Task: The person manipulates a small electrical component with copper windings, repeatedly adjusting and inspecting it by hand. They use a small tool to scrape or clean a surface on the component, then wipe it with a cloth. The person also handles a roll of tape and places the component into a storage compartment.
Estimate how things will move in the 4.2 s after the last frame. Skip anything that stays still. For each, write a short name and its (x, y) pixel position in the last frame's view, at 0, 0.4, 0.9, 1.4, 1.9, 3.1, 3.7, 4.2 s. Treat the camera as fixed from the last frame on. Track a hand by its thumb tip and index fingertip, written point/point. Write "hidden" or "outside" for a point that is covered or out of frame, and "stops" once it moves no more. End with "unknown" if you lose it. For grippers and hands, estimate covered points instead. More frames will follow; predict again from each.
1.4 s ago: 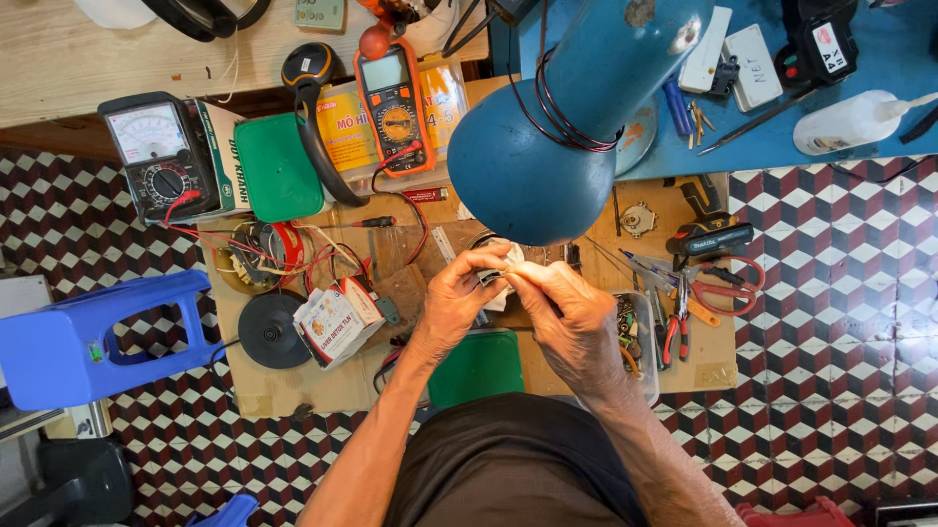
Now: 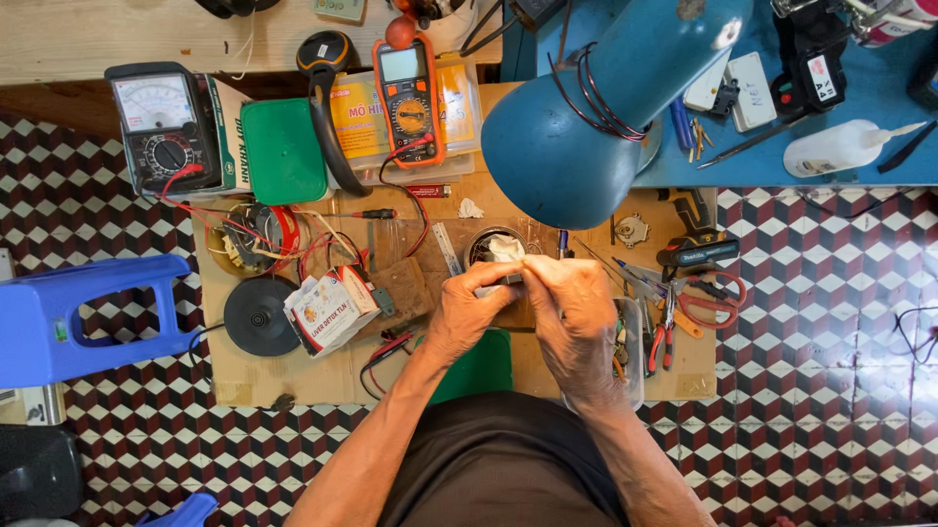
dark green flat tool case: (511, 277) (522, 298) (451, 356) (344, 388) (357, 349) (471, 316) (471, 359) (599, 329)
small dark green cap: hidden hidden hidden hidden (353, 334) (429, 372) hidden hidden
left hand: (515, 292)/(521, 267) (517, 321)/(531, 316) (429, 395)/(440, 376) (306, 417)/(313, 394) (288, 401)/(302, 378) (389, 398)/(416, 367) (430, 377)/(449, 364) (467, 380)/(452, 336)
right hand: (525, 280)/(530, 258) (535, 314)/(527, 273) (480, 379)/(479, 349) (367, 350)/(361, 322) (348, 347)/(354, 325) (439, 372)/(431, 356) (458, 404)/(457, 390) (593, 396)/(601, 377)

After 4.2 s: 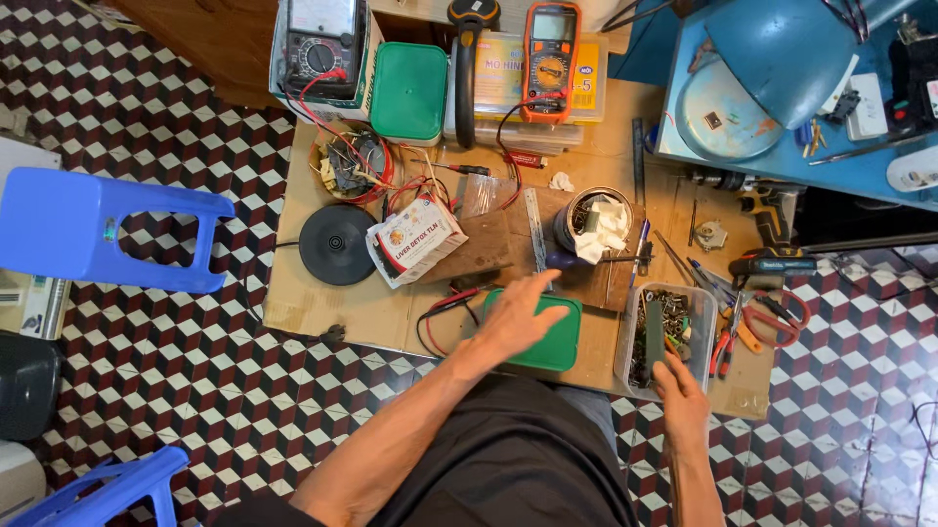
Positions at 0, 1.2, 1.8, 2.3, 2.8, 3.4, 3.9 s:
white Liver Detox carton: (418, 240) (402, 228) (556, 148) (629, 131) (630, 161) (642, 147) (642, 147)
brown wooden board: (472, 246) (460, 244) (566, 340) (601, 348) (619, 334) (644, 349) (640, 228)
left hand: (565, 312)/(556, 270) (376, 250)/(390, 252) (538, 167)/(503, 150) (613, 155)/(579, 118) (601, 156)/(590, 157) (600, 223)/(588, 169) (550, 193)/(539, 184)
right hand: (664, 369)/(669, 357) (473, 242)/(480, 237) (617, 363)/(615, 351) (656, 375)/(656, 362) (683, 355)/(679, 341) (707, 370)/(702, 354) (692, 256)/(684, 245)

